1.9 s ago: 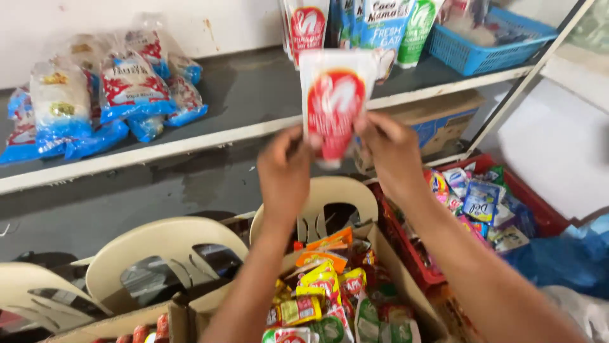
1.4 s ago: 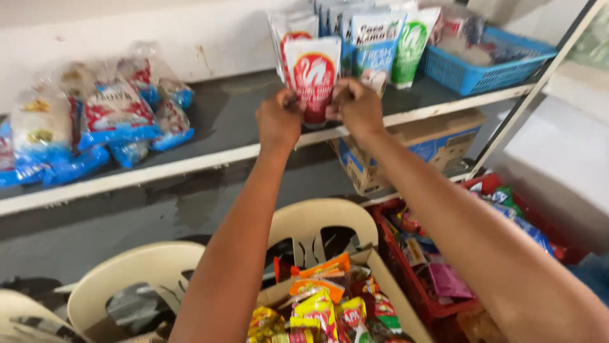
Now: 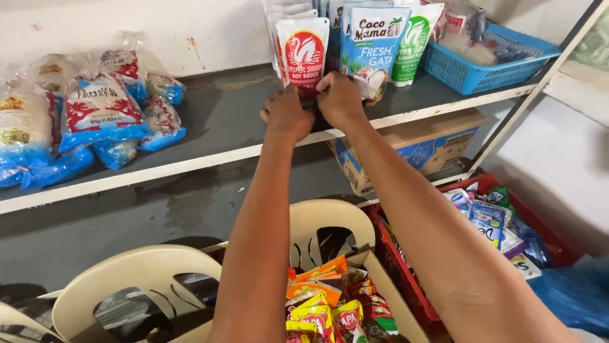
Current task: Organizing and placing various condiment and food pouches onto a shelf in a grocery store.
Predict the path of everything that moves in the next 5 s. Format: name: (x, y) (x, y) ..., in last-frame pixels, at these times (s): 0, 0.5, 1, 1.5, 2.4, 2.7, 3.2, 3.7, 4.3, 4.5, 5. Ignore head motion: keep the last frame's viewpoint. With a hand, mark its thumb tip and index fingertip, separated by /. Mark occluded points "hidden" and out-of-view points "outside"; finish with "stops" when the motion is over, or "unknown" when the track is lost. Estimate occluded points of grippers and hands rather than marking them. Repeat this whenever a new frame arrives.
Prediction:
small red and white soy sauce pouch: hidden hidden hidden outside outside outside outside outside outside (283, 342) (284, 322)
left hand: (311, 116)/(298, 93) (309, 118)/(295, 96) (304, 117)/(293, 101) (273, 214)/(266, 199) outside outside outside outside outside outside outside
right hand: (321, 95)/(321, 88) (324, 90)/(316, 86) (325, 91)/(321, 90) (317, 195)/(313, 194) outside outside outside outside outside outside outside

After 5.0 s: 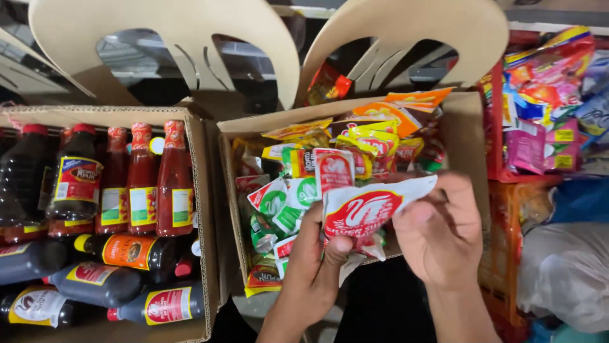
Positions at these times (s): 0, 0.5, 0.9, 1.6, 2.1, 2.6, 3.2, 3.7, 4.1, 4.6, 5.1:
red and white Silver Swan soy sauce pouch: (366, 212) (470, 141) (553, 67) outside outside outside outside outside hidden hidden hidden
left hand: (346, 240)/(347, 204) (420, 184)/(398, 141) (465, 129)/(468, 70) outside outside outside outside outside outside (322, 196)/(316, 161) (303, 222)/(287, 192)
right hand: (422, 213)/(427, 182) (461, 177)/(455, 153) (516, 130)/(498, 116) outside outside outside outside outside outside (362, 175)/(365, 169) (275, 172)/(282, 159)

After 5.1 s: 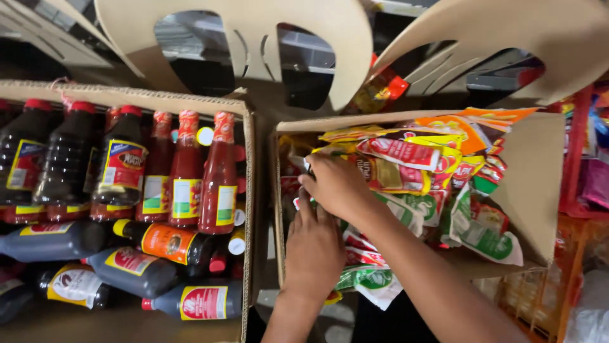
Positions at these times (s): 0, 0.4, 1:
red and white soy sauce pouch: (301, 164) (294, 163) (382, 234)
left hand: (330, 227)/(315, 196) (316, 229)/(313, 205) (364, 252)/(330, 193)
right hand: (302, 176)/(309, 164) (300, 177)/(305, 170) (417, 229)/(430, 224)

